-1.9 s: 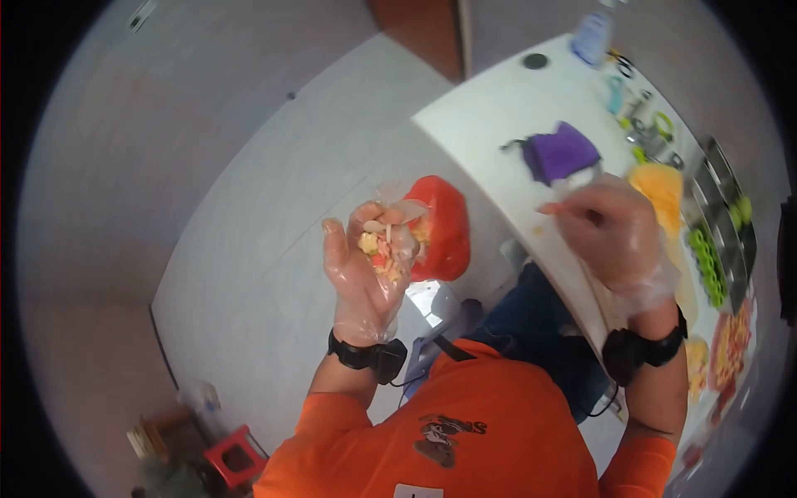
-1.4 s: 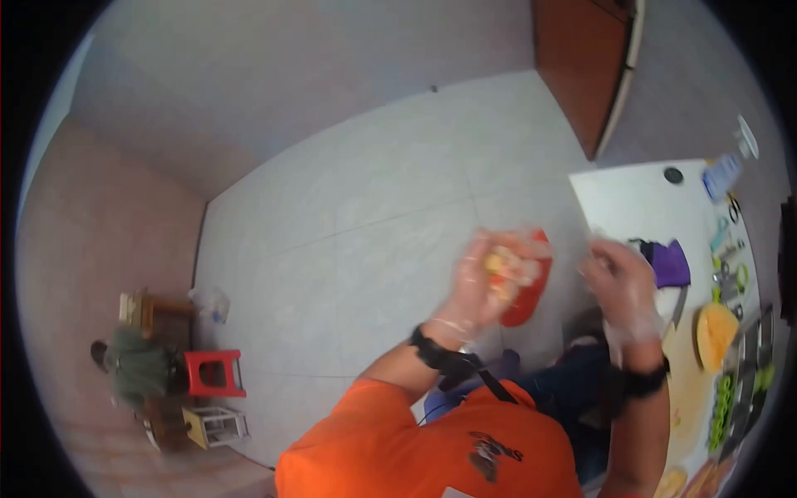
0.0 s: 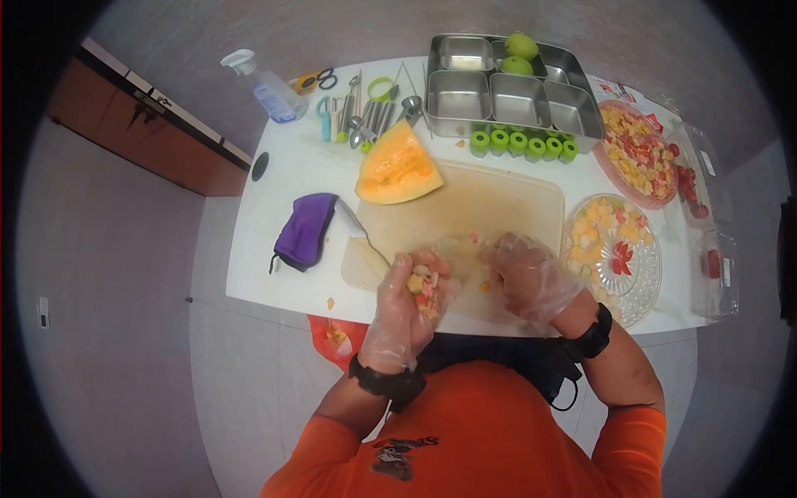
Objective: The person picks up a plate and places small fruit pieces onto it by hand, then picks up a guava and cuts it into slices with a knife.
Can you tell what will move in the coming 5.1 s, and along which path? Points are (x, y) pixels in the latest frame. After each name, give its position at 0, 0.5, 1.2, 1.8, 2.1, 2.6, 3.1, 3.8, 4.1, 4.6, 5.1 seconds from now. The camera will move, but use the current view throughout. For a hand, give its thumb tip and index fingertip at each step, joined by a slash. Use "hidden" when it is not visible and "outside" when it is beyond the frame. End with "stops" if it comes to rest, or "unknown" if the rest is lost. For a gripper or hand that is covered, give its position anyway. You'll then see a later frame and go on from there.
handful of small cut fruit pieces: (423, 290) (449, 360) (458, 357) (416, 357) (490, 285) (499, 277) (500, 288) (504, 286) stops
left hand: (391, 255)/(424, 267) (438, 317)/(480, 346) (436, 310)/(482, 323) (391, 311)/(437, 326) (454, 238)/(501, 248) (479, 235)/(510, 244) (502, 254)/(516, 246) stops
right hand: (501, 270)/(483, 250) (492, 278)/(488, 256) (477, 248)/(474, 238) (526, 319)/(519, 301) (542, 322)/(546, 304) (517, 290)/(523, 275) (515, 285)/(522, 276) (620, 275)/(618, 271) (665, 250)/(666, 256) (657, 247)/(661, 247) (661, 250)/(665, 248)

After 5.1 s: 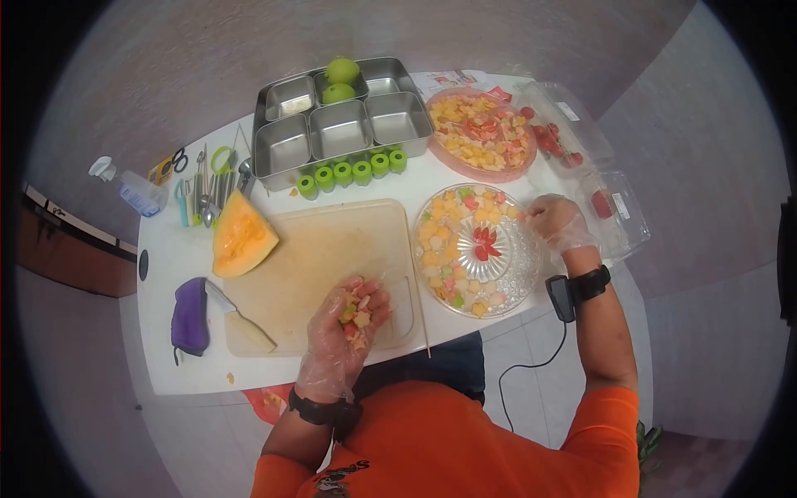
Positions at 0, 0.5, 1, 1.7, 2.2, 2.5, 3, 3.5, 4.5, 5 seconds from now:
left hand: (338, 289)/(361, 280) (320, 283)/(357, 279) (318, 285)/(358, 273) (322, 284)/(360, 275) (322, 283)/(360, 275) (321, 283)/(361, 276) (322, 286)/(365, 280) (327, 285)/(374, 286) stops
right hand: (531, 217)/(535, 213) (389, 313)/(381, 292) (373, 302)/(380, 293) (530, 233)/(537, 233) (531, 225)/(536, 224) (539, 218)/(543, 219) (373, 296)/(378, 279) (368, 295)/(372, 284) (524, 224)/(531, 228) (511, 219)/(515, 215)

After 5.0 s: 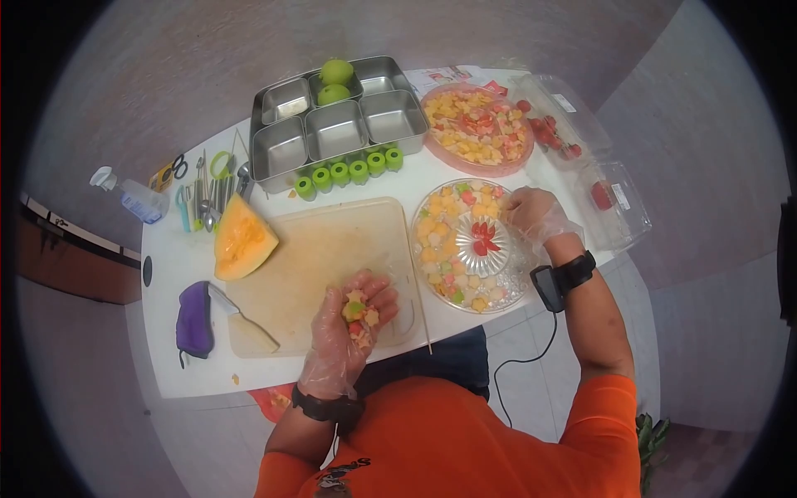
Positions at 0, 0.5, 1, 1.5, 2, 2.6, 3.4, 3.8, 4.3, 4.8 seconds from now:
right hand: (508, 213)/(513, 209) (517, 205)/(519, 204) (373, 320)/(371, 301) (419, 297)/(415, 289) (530, 223)/(534, 225) (521, 212)/(523, 213) (537, 203)/(539, 199) (371, 321)/(368, 302) (378, 313)/(384, 302) (534, 236)/(538, 235)

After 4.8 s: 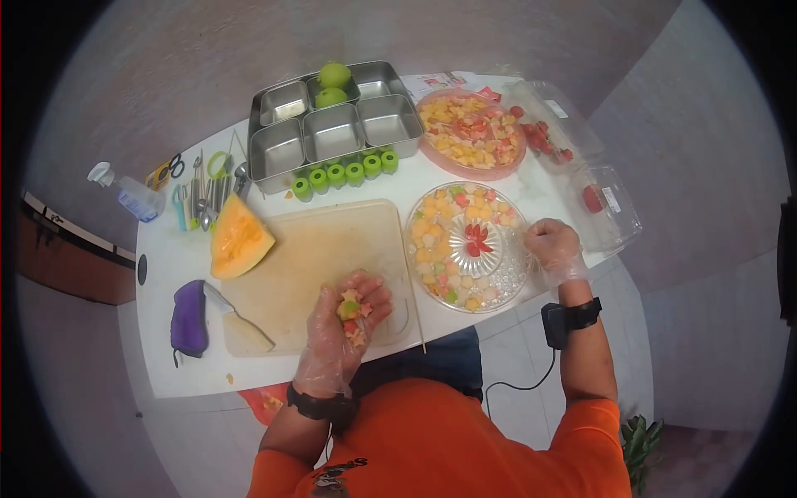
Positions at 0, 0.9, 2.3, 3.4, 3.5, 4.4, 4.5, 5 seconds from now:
right hand: (526, 237)/(529, 236) (520, 235)/(526, 229) (355, 311)/(356, 295) (370, 296)/(368, 291) (374, 301)/(372, 294) (467, 234)/(467, 226) (500, 215)/(507, 210) (513, 229)/(515, 225)

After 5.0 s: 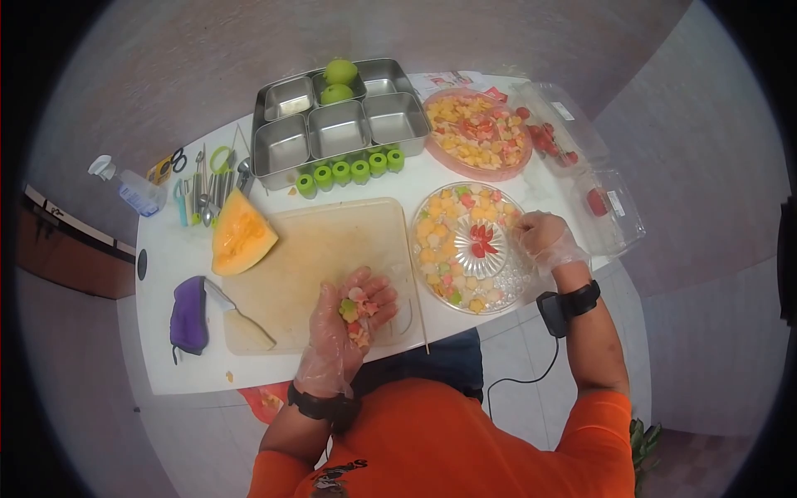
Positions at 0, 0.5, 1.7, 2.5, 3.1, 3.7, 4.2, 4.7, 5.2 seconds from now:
handful of small cut fruit pieces: (356, 315) (356, 315) (411, 252) (398, 241) (402, 230) hidden hidden hidden (384, 238)
left hand: (318, 278)/(366, 273) (318, 276)/(366, 273) (381, 204)/(427, 208) (362, 196)/(407, 199) (379, 201)/(408, 206) unknown
right hand: (518, 231)/(520, 227) (528, 227)/(528, 220) (455, 245)/(454, 234) (530, 246)/(538, 248) (502, 243)/(503, 236) unknown

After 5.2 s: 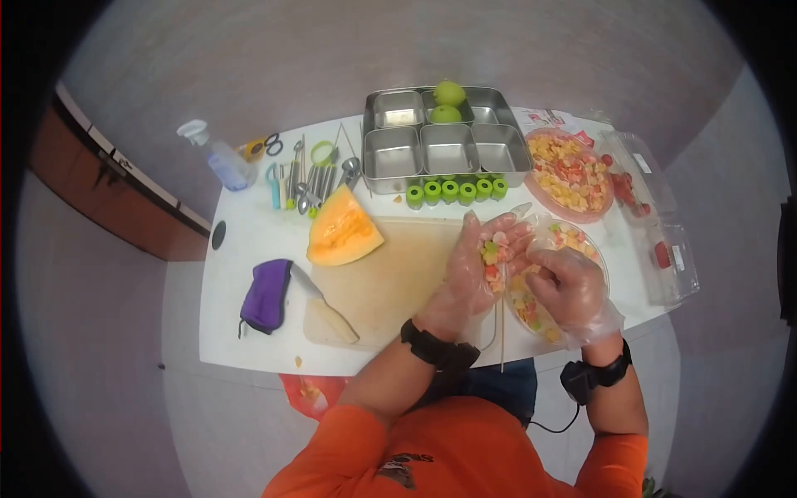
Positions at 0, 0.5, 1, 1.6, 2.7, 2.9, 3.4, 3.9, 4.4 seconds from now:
handful of small cut fruit pieces: (493, 260) (496, 269) (490, 257) (494, 261) (452, 260) (450, 263) (447, 269) (443, 277) hidden
left hand: (463, 212)/(511, 218) (475, 215)/(520, 221) (463, 214)/(504, 219) (468, 214)/(506, 222) (432, 213)/(460, 224) (433, 218)/(443, 231) (464, 246)/(457, 240) (333, 260)/(372, 248) (212, 410)/(216, 405)
right hand: (537, 277)/(536, 261) (507, 261)/(501, 243) (604, 268)/(604, 257) (597, 291)/(601, 293) (512, 369)/(515, 360) (510, 380)/(513, 372) (526, 384)/(529, 380) (510, 404)/(513, 399) (211, 378)/(194, 369)

